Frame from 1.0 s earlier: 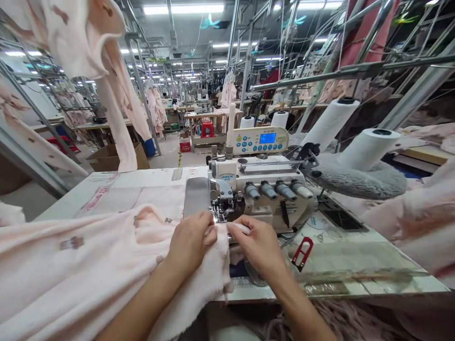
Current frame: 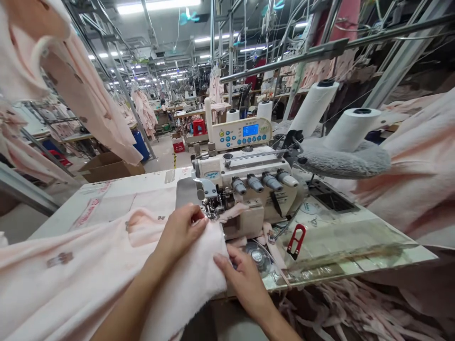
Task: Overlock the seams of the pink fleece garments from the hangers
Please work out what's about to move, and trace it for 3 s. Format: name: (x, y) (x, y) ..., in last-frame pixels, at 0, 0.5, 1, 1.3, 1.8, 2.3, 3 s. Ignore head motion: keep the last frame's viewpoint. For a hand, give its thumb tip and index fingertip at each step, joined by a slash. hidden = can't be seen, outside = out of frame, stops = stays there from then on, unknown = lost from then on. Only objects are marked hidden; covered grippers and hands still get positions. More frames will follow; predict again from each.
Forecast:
pink fleece garment with bear print: (100, 279) (102, 278) (97, 300) (97, 298) (94, 282) (101, 272) (99, 257)
left hand: (204, 220)/(201, 226) (210, 275)/(213, 252) (214, 300)/(225, 285) (215, 301)/(228, 297) (206, 231)/(211, 222) (195, 205)/(194, 206) (187, 179)/(185, 176)
right hand: (216, 257)/(212, 260) (224, 260)/(215, 262) (222, 291)/(222, 303) (240, 276)/(230, 263) (244, 271)/(228, 270) (235, 253)/(226, 252) (222, 257)/(215, 251)

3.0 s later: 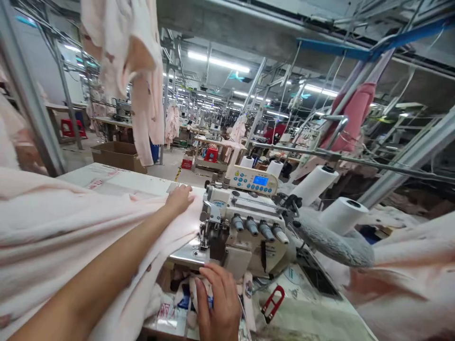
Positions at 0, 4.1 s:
right hand: (203, 280)/(199, 272) outside

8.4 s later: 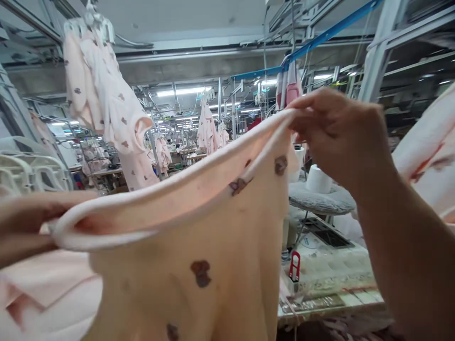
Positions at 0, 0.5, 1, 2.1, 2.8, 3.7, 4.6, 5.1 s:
pink fleece garment with bear print: (192, 260) (135, 221) (145, 266) (149, 279) (146, 275) (154, 284) (156, 282) (156, 273)
right hand: (288, 115)/(285, 112) (303, 82)/(292, 94) (227, 236)/(229, 244) (229, 242)/(232, 248) (234, 238)/(234, 244) (235, 276)/(228, 277) (235, 273)/(234, 287) (236, 269)/(233, 280)

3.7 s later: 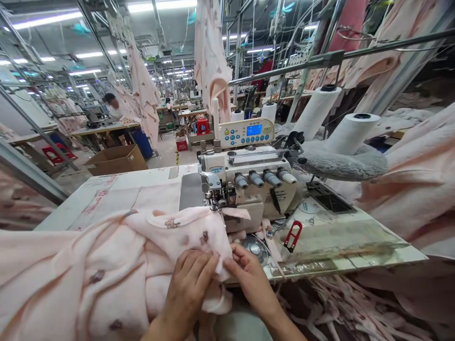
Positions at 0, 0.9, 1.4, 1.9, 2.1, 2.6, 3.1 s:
pink fleece garment with bear print: (114, 275) (112, 279) (115, 263) (115, 268) (112, 272) (112, 267) (107, 261)
left hand: (210, 275)/(220, 259) (222, 264)/(229, 261) (213, 233)/(222, 218) (211, 269)/(220, 252) (212, 271)/(221, 258) (195, 246)/(213, 229) (187, 221)/(204, 203)
right hand: (222, 256)/(214, 253) (222, 256)/(221, 265) (224, 250)/(220, 257) (230, 255)/(221, 248) (241, 256)/(229, 244) (238, 246)/(230, 247) (227, 219)/(221, 218)

